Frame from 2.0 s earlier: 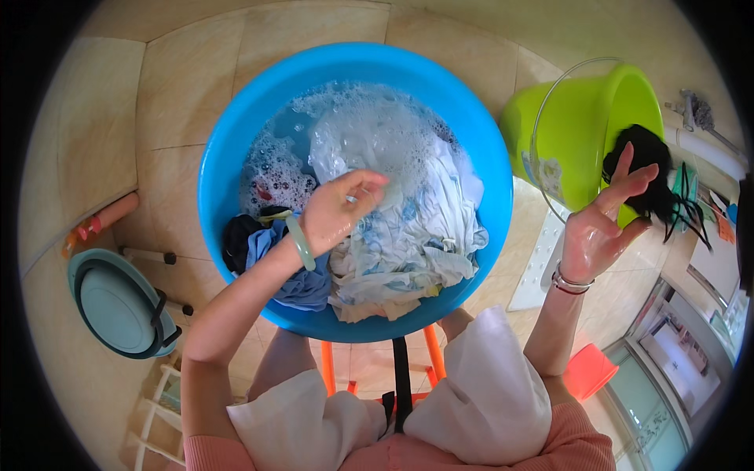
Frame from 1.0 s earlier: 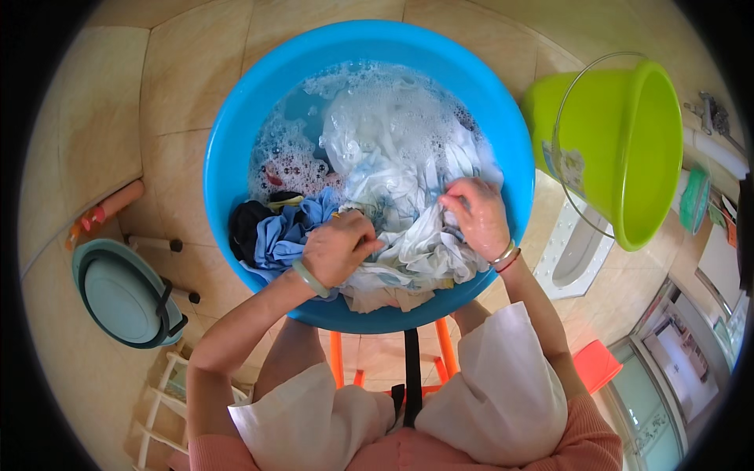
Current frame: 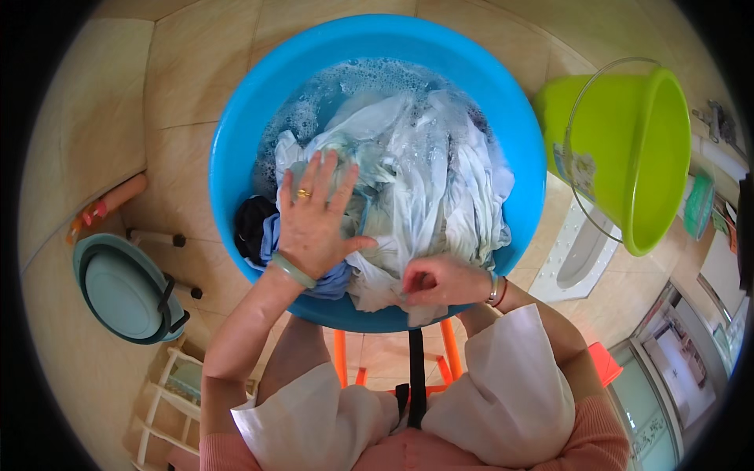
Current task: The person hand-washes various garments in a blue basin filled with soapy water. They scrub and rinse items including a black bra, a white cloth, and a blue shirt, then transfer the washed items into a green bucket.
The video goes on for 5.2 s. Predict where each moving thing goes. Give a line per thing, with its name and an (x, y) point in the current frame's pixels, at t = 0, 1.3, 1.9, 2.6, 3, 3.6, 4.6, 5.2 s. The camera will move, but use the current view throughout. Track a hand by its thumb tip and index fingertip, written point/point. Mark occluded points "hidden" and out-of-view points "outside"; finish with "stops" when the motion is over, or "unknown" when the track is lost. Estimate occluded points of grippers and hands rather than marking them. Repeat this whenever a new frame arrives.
white cloth with light blue print: (395, 200) (367, 264) (341, 157) (345, 155) (351, 128) (351, 106) (342, 142) (336, 112)
left hand: (361, 231)/(357, 181) (345, 354)/(307, 348) (245, 222)/(232, 221) (249, 216)/(240, 213) (251, 201)/(259, 194) (341, 148)/(357, 120) (312, 121)/(337, 112) (320, 109)/(350, 107)
right hand: (411, 301)/(413, 292) (410, 192)/(369, 153) (436, 164)/(448, 125) (437, 164)/(450, 123) (437, 147)/(443, 103) (393, 123)/(375, 109) (341, 116)/(353, 121) (361, 115)/(358, 106)

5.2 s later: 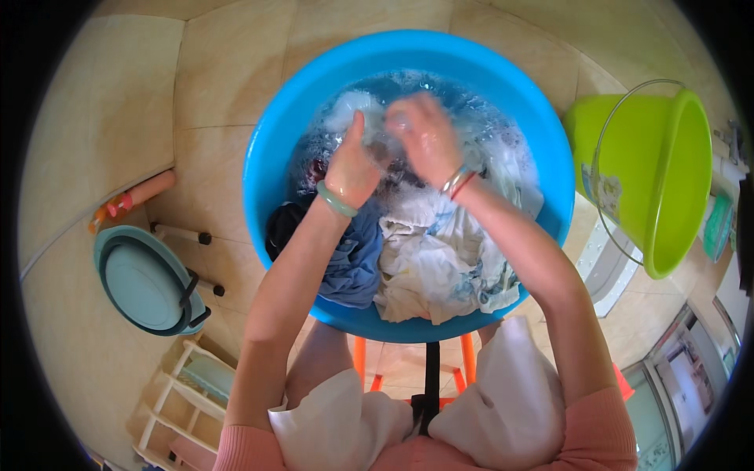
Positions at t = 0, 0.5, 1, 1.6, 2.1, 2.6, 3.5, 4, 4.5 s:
white cloth with light blue print: (371, 124) (388, 127) (379, 121) (368, 146) (378, 125) (383, 127) (371, 130) (393, 124) (378, 142)
left hand: (355, 119)/(385, 119) (342, 110)/(365, 154) (342, 131)/(365, 127) (344, 110)/(391, 119) (346, 131)/(376, 120) (347, 135)/(362, 124) (335, 134)/(366, 119) (356, 157)/(351, 148) (353, 107)/(385, 105)
right hand: (396, 128)/(393, 119) (290, 239)/(314, 232) (428, 113)/(432, 111) (316, 259)/(324, 250) (334, 167)/(352, 165) (424, 124)/(428, 117) (349, 161)/(364, 157) (432, 148)/(446, 136) (358, 224)/(359, 206)

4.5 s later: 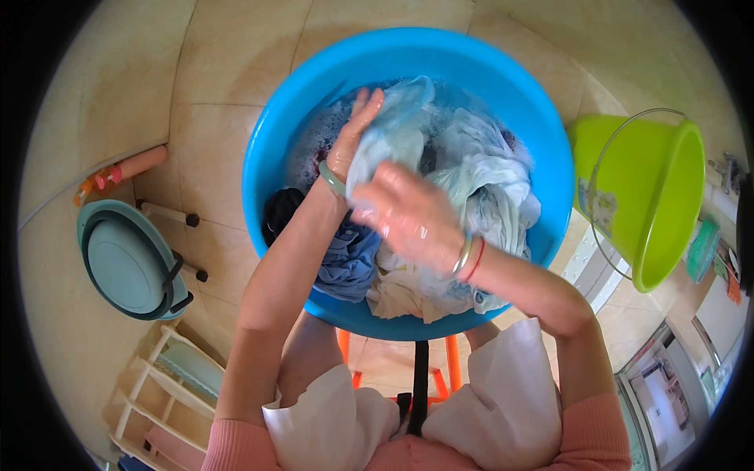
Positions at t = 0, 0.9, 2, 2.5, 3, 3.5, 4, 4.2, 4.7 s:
white cloth with light blue print: (391, 135) (417, 131) (401, 149) (399, 157) (390, 136) (388, 158) (389, 151) (388, 143) (382, 147)
left hand: (368, 96)/(398, 99) (352, 128)/(345, 120) (371, 115)/(394, 131) (351, 124)/(368, 119) (352, 108)/(371, 103) (360, 109)/(393, 123) (347, 120)/(372, 112) (342, 119)/(345, 107) (373, 104)/(388, 92)
right hand: (364, 215)/(368, 197) (459, 107)/(469, 105) (317, 208)/(335, 207) (409, 105)/(419, 99) (387, 123)/(398, 115) (299, 228)/(315, 225) (404, 96)/(414, 102) (408, 126)/(423, 113) (355, 213)/(354, 202)

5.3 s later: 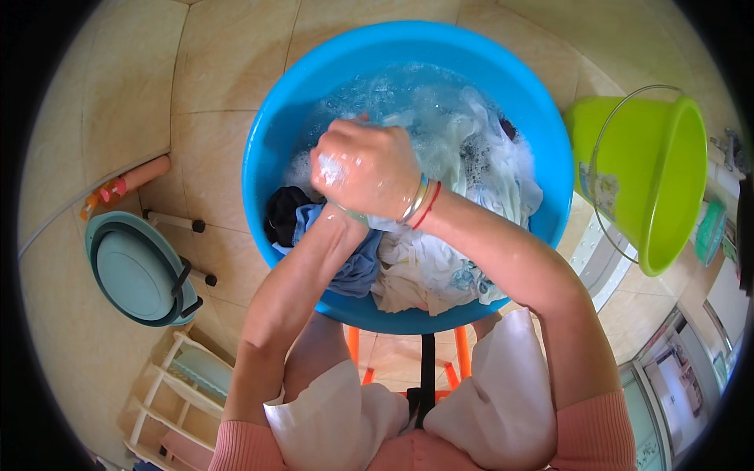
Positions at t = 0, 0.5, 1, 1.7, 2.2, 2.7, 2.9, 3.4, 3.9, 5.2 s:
white cloth with light blue print: (395, 132) (389, 139) (380, 161) (399, 154) (391, 146) (384, 151) (391, 142) (385, 142) (385, 141) (392, 142)
left hand: (366, 120)/(389, 126) (348, 124)/(343, 107) (374, 108)/(391, 95) (349, 117)/(363, 122) (349, 112)/(372, 108) (347, 99)/(389, 118) (355, 122)/(386, 138) (332, 115)/(339, 108) (359, 97)/(383, 95) (353, 111)/(364, 103)
right hand: (323, 152)/(340, 153) (409, 116)/(415, 103) (323, 259)/(331, 248) (404, 92)/(414, 95) (392, 116)/(395, 108) (309, 222)/(318, 218) (312, 186)/(331, 189) (401, 112)/(414, 95) (354, 208)/(350, 199) (401, 109)/(406, 98)

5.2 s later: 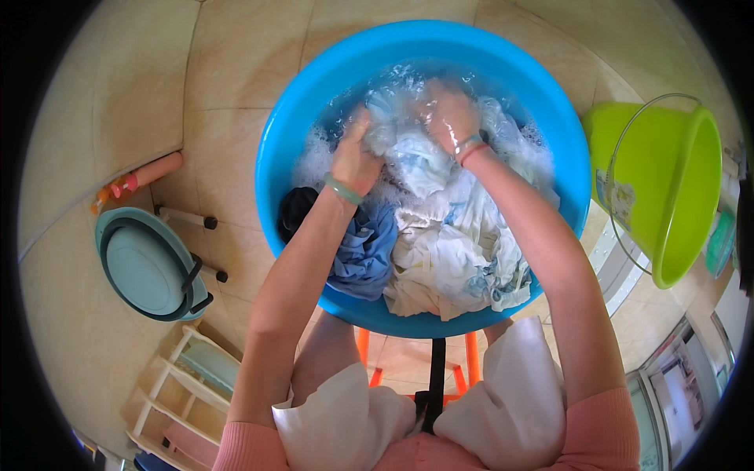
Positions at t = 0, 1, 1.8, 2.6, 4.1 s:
white cloth with light blue print: (406, 144) (413, 161) (370, 145) (409, 120) (390, 129)
left hand: (367, 112)/(378, 104) (367, 115)/(382, 111) (308, 194)/(303, 187) (384, 142)/(377, 116) (361, 130)/(373, 117)
right hand: (416, 110)/(421, 99) (437, 99)/(449, 99) (472, 135)/(484, 101) (427, 129)/(423, 111) (425, 125)/(424, 115)

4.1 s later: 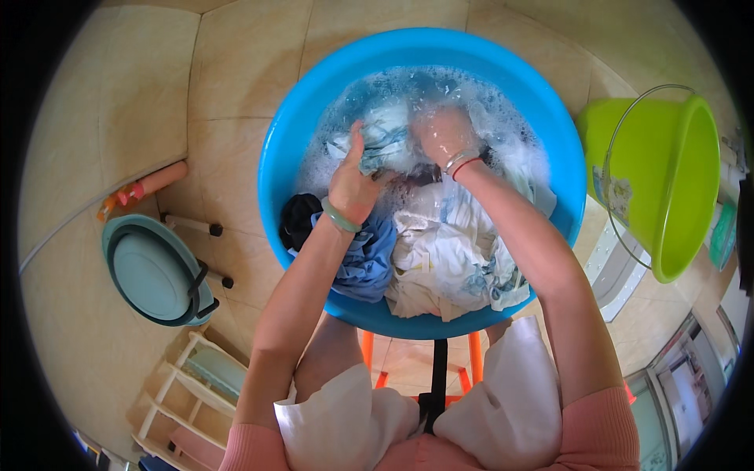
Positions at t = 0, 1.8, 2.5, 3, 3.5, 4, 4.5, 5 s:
white cloth with light blue print: (386, 135) (388, 167) (439, 193) (435, 201) (437, 215) (442, 247) (457, 233) (710, 196)
left hand: (358, 137)/(370, 124) (350, 144)/(382, 141) (389, 170)/(438, 172) (436, 174)/(416, 150) (451, 219)/(448, 178) (462, 315)/(471, 306) (466, 250)/(471, 241) (347, 250)/(338, 234)
right hand: (421, 130)/(420, 120) (418, 211)/(419, 207) (460, 152)/(466, 131) (478, 161)/(464, 142) (465, 166)/(430, 156) (405, 202)/(417, 241) (474, 155)/(454, 180) (734, 258)/(726, 215)

